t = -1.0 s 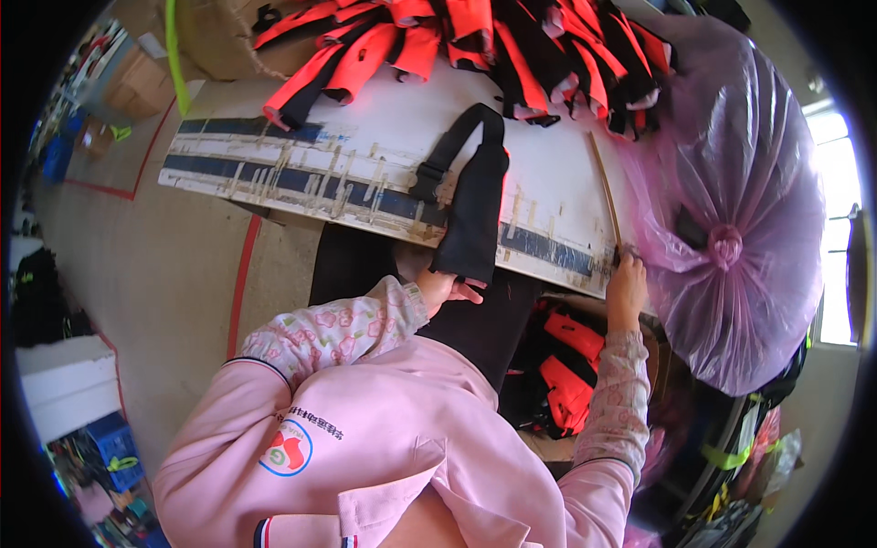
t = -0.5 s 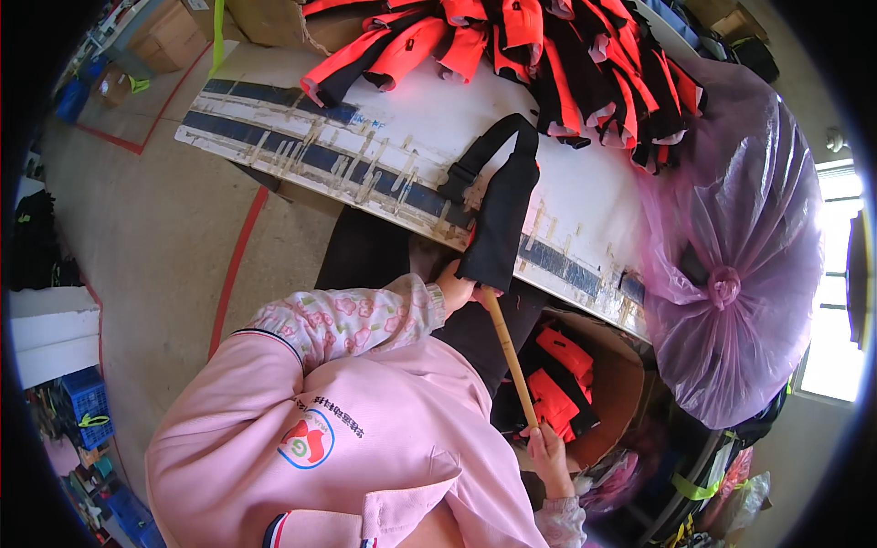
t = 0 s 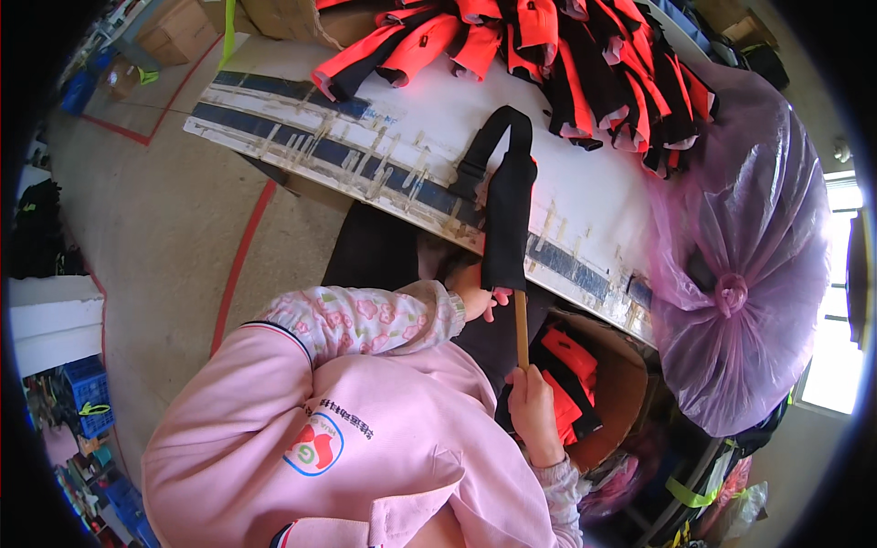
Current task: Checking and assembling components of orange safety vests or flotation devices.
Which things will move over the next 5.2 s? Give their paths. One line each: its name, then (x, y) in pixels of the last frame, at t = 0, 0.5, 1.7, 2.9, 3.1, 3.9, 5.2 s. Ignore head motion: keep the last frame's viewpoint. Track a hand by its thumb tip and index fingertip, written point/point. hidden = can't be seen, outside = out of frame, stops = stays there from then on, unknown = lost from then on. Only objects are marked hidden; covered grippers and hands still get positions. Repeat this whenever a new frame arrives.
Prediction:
black and orange fabric sleeve with buckle strap: (508, 219) (508, 222) (520, 229) (514, 216) (476, 108) (505, 192) (528, 195)
wooden stick: (521, 312) (517, 311) (510, 302) (501, 298) (505, 269) (615, 242) (615, 242)
dark gray foam pad: (699, 270) (699, 270) (699, 270) (699, 270) (699, 270) (688, 265) (521, 292)
left hand: (503, 278)/(508, 285) (495, 287)/(503, 292) (500, 280)/(505, 289) (495, 266)/(498, 281) (472, 175)/(481, 189) (488, 244)/(491, 260) (507, 248)/(517, 249)
right hand: (523, 376)/(519, 384) (517, 367)/(515, 380) (510, 315)/(494, 328) (496, 324)/(483, 336) (527, 350)/(530, 354) (698, 266)/(697, 267) (553, 310)/(553, 306)

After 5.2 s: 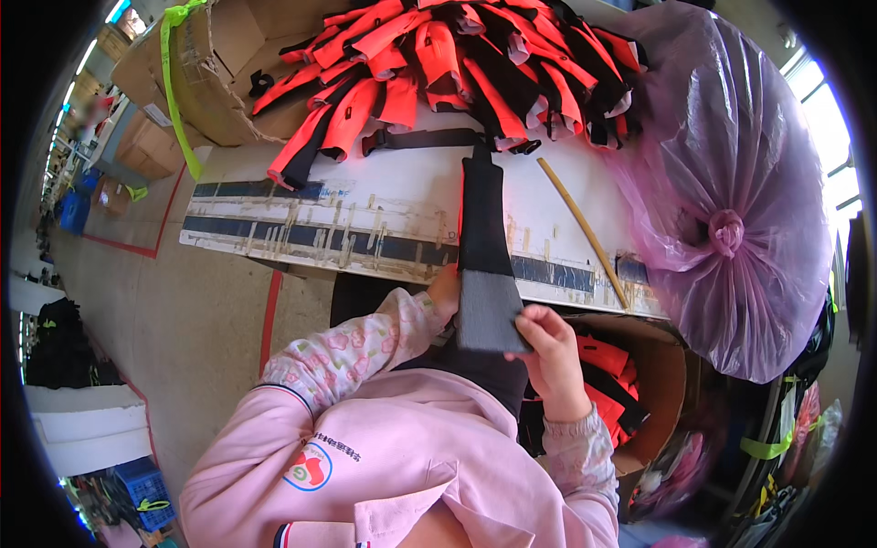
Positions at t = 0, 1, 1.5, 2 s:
black and orange fabric sleeve with buckle strap: (482, 219) (489, 242) (478, 242) (478, 248)
left hand: (479, 275)/(490, 272) (476, 305)/(486, 291) (479, 308)/(488, 310) (476, 317)/(481, 300)
right hand: (524, 319)/(524, 315) (479, 319)/(483, 318) (468, 299)/(467, 273) (459, 314)/(455, 303)

